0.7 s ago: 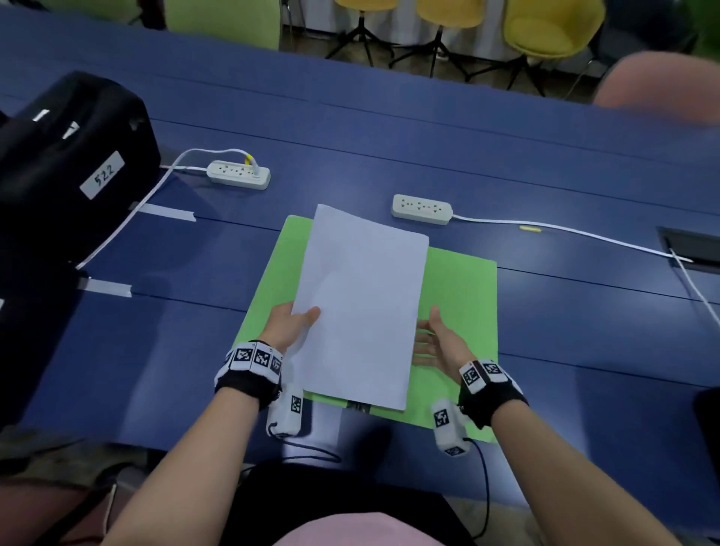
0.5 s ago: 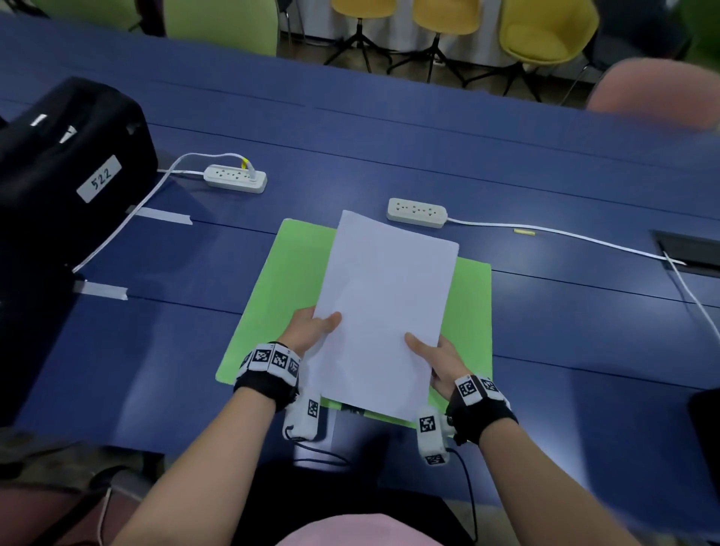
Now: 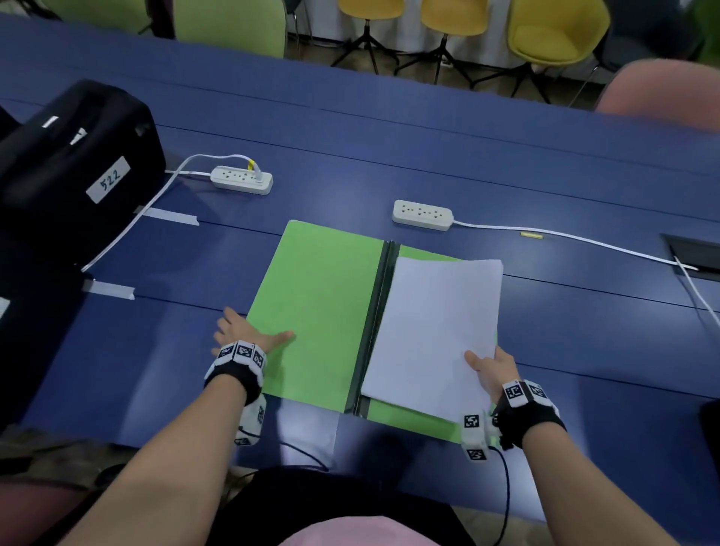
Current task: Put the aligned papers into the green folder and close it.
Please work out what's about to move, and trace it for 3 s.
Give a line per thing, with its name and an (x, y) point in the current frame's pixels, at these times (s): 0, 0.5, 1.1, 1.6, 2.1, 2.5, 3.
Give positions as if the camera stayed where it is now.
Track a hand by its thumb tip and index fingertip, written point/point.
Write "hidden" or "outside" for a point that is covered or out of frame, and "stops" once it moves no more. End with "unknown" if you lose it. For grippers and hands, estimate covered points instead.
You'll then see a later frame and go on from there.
stack of white papers: (434, 335) (430, 340) (428, 340) (446, 356) hidden hidden hidden
green folder: (362, 326) (361, 329) (354, 320) (403, 321) (433, 342) (425, 336) (374, 332)
left hand: (292, 334)/(230, 313) (270, 365)/(238, 340) (264, 315)/(281, 316) (378, 337)/(395, 330) (392, 359)/(376, 345) (375, 353)/(374, 353) (309, 349)/(309, 344)
right hand: (467, 356)/(471, 346) (461, 358)/(468, 350) (462, 358)/(485, 352) (405, 289)/(409, 298) (501, 376)/(507, 357) (475, 370)/(477, 369) (432, 367)/(426, 364)

